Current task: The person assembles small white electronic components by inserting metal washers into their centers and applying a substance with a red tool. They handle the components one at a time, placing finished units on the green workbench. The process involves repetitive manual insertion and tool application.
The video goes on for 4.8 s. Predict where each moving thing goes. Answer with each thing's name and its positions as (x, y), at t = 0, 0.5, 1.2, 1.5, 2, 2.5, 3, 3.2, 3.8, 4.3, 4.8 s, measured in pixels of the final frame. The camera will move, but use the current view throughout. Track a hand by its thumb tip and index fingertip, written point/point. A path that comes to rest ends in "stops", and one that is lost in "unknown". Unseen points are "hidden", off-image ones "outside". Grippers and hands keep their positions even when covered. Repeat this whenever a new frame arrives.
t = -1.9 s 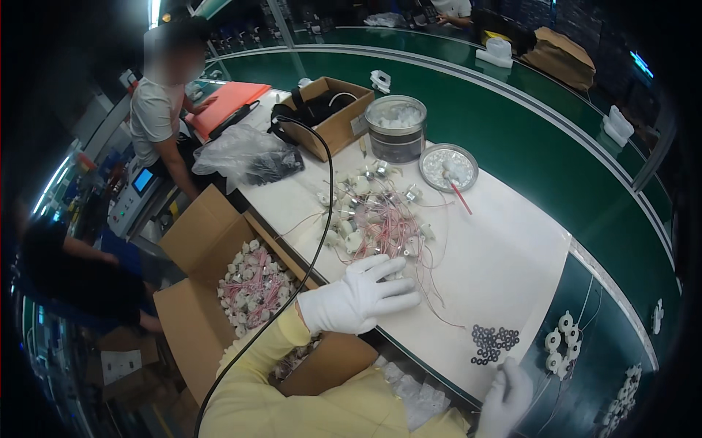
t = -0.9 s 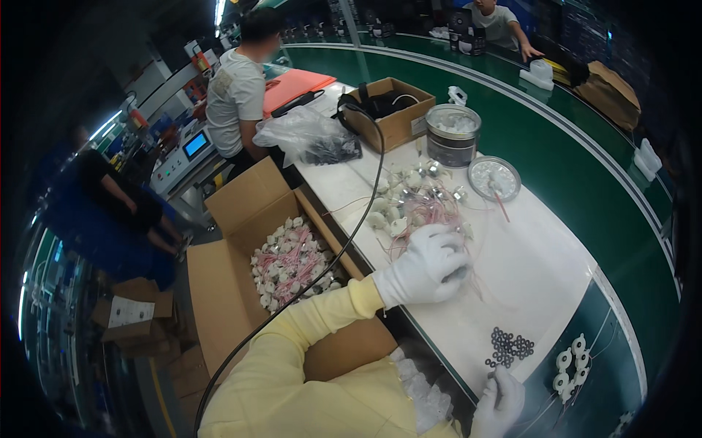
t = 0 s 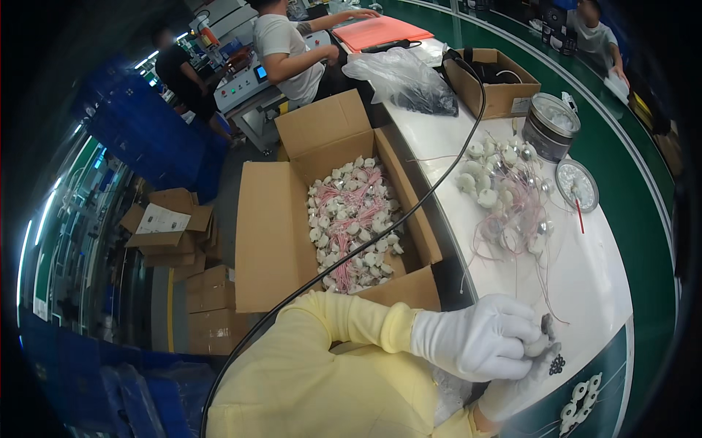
white round motor with pink wires: (537, 342) (538, 344) (528, 406) outside outside outside (519, 437) (529, 416) (536, 408) (536, 425) (536, 399)
left hand: (498, 363)/(522, 359) (513, 348)/(534, 329) (542, 354)/(553, 350) (531, 308)/(544, 301) (532, 310)/(537, 308) (516, 317)/(504, 305) (534, 235)/(534, 227) (538, 252)/(553, 247) (538, 276)/(535, 265) (515, 302)/(534, 291) (512, 306)/(535, 290)
right hand: (551, 354)/(549, 321) (520, 354)/(555, 325) (521, 390)/(560, 385) outside outside unknown

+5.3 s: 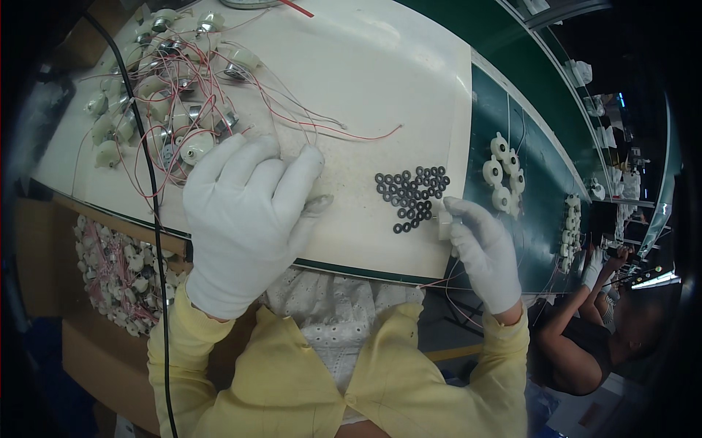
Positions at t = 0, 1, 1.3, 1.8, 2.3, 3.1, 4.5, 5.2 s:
white round motor with pink wires: (448, 224) (434, 249) (429, 251) (461, 239) (515, 193) stops
white round motor with pink wires: (307, 200) (312, 200) (305, 198) (303, 187) (302, 185) (323, 247) (450, 227) (440, 234)
left hand: (307, 201)/(309, 155) (299, 205)/(311, 159) (302, 200)/(312, 156) (297, 194)/(300, 151) (290, 190)/(299, 151) (316, 253)/(315, 193) (280, 217)/(280, 169) (277, 219)/(281, 172)
right hand: (449, 233)/(446, 202) (430, 257)/(440, 234) (431, 258)/(439, 239) (462, 246)/(477, 231) (464, 212)/(526, 172) (427, 267)/(474, 215) (452, 233)/(450, 207) (446, 242)/(437, 216)

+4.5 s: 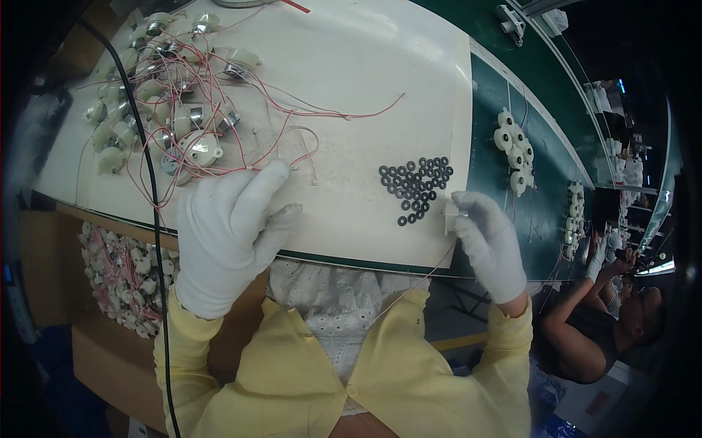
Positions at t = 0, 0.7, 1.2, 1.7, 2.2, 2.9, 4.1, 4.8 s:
white round motor with pink wires: (454, 217) (445, 223) (476, 195) (491, 208) (509, 169) stops
white round motor with pink wires: hidden hidden (264, 229) (254, 224) (298, 291) (332, 173) (309, 193) (271, 189)
left hand: (286, 213)/(283, 166) (283, 215)/(285, 168) (286, 218)/(276, 160) (262, 227)/(254, 174) (327, 289)/(326, 208) (339, 170)/(349, 138) (318, 201)/(332, 172) (256, 153)/(298, 164)
right hand: (456, 223)/(454, 197) (451, 231)/(442, 206) (481, 218)/(468, 194) (481, 216)/(497, 198) (463, 256)/(490, 228) (416, 252)/(430, 230) (408, 267)/(424, 241) (396, 272)/(419, 227)

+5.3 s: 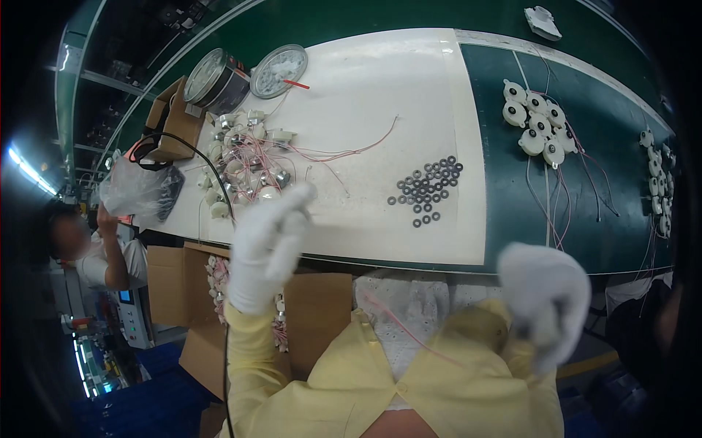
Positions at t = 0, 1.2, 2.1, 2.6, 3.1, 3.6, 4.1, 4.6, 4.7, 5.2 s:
white round motor with pink wires: (537, 326) (568, 162) stops
white round motor with pink wires: hidden hidden (60, 208) (346, 194) (360, 198) (367, 209) (376, 230) (347, 217) (336, 220) (347, 224)
small dark metal washer: (392, 200) (392, 200) (392, 200) (392, 200) (392, 200) (392, 200) (392, 200) (392, 200) (392, 200) (366, 215)
left hand: (296, 219)/(298, 194) (277, 111)/(261, 115) (71, 224)/(73, 161) (334, 175)/(348, 179) (366, 197)/(364, 184) (380, 214)/(371, 192) (377, 236)/(370, 216) (343, 207)/(345, 199) (327, 206)/(333, 200) (349, 222)/(349, 208)
right hand: (499, 368)/(493, 329) (588, 186)/(591, 154) (486, 301)/(469, 277) (454, 289)/(436, 271) (453, 296)/(432, 278) stops

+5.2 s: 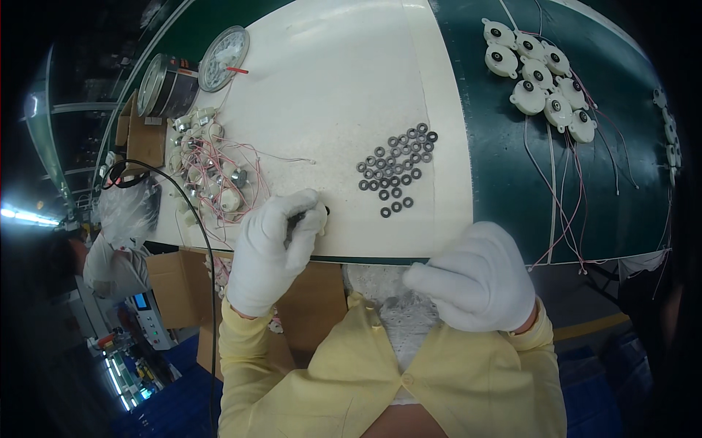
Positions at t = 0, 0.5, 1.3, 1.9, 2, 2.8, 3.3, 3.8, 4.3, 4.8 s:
white round motor with pink wires: (310, 219) (315, 223) (350, 285) (614, 167) (617, 154) (599, 114) stops
white round motor with pink wires: hidden hidden hidden hidden hidden (250, 219) (255, 214) (85, 171) (276, 204) (313, 202)
small dark metal washer: (326, 210) hidden hidden (619, 162) (621, 147) (602, 105) stops
left hand: (315, 214)/(310, 200) (317, 220)/(306, 211) (322, 249)/(340, 218) (225, 186)/(214, 189) (226, 187)/(214, 191) (254, 220)/(233, 194) (270, 207)/(240, 198) (59, 182)/(75, 152) (249, 189)/(273, 174) (313, 204)/(315, 189)
right hand: (439, 287)/(412, 276) (440, 287)/(410, 276) (341, 295)/(328, 246) (591, 174)/(602, 136) (599, 163)/(602, 121) unknown

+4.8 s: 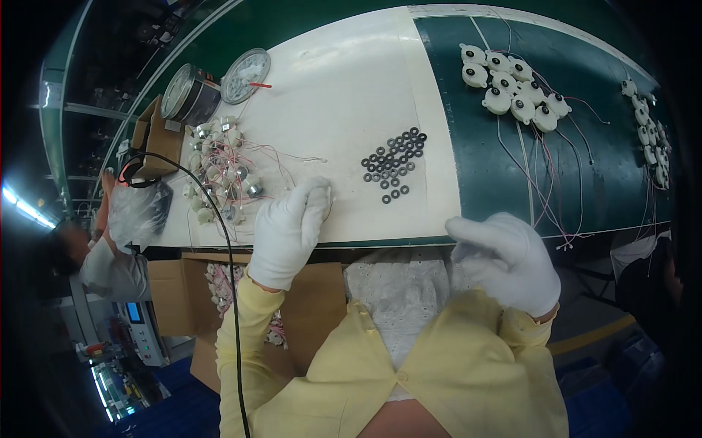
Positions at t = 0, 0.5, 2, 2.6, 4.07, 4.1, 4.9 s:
white round motor with pink wires: (321, 199) (328, 200) (346, 182) (341, 198) (536, 248) (568, 242) (547, 83)
left hand: (321, 200)/(323, 189) (324, 201)/(328, 190) (347, 188)/(348, 167) (320, 200)/(334, 186) (387, 234)/(402, 182) (360, 222)/(368, 174) (259, 181)/(252, 166)
right hand: (461, 270)/(449, 223) (463, 260)/(449, 218) (465, 291)/(448, 260) (464, 286)/(454, 266) (519, 262)/(510, 215) (545, 248)/(541, 203) (543, 68)/(539, 73)

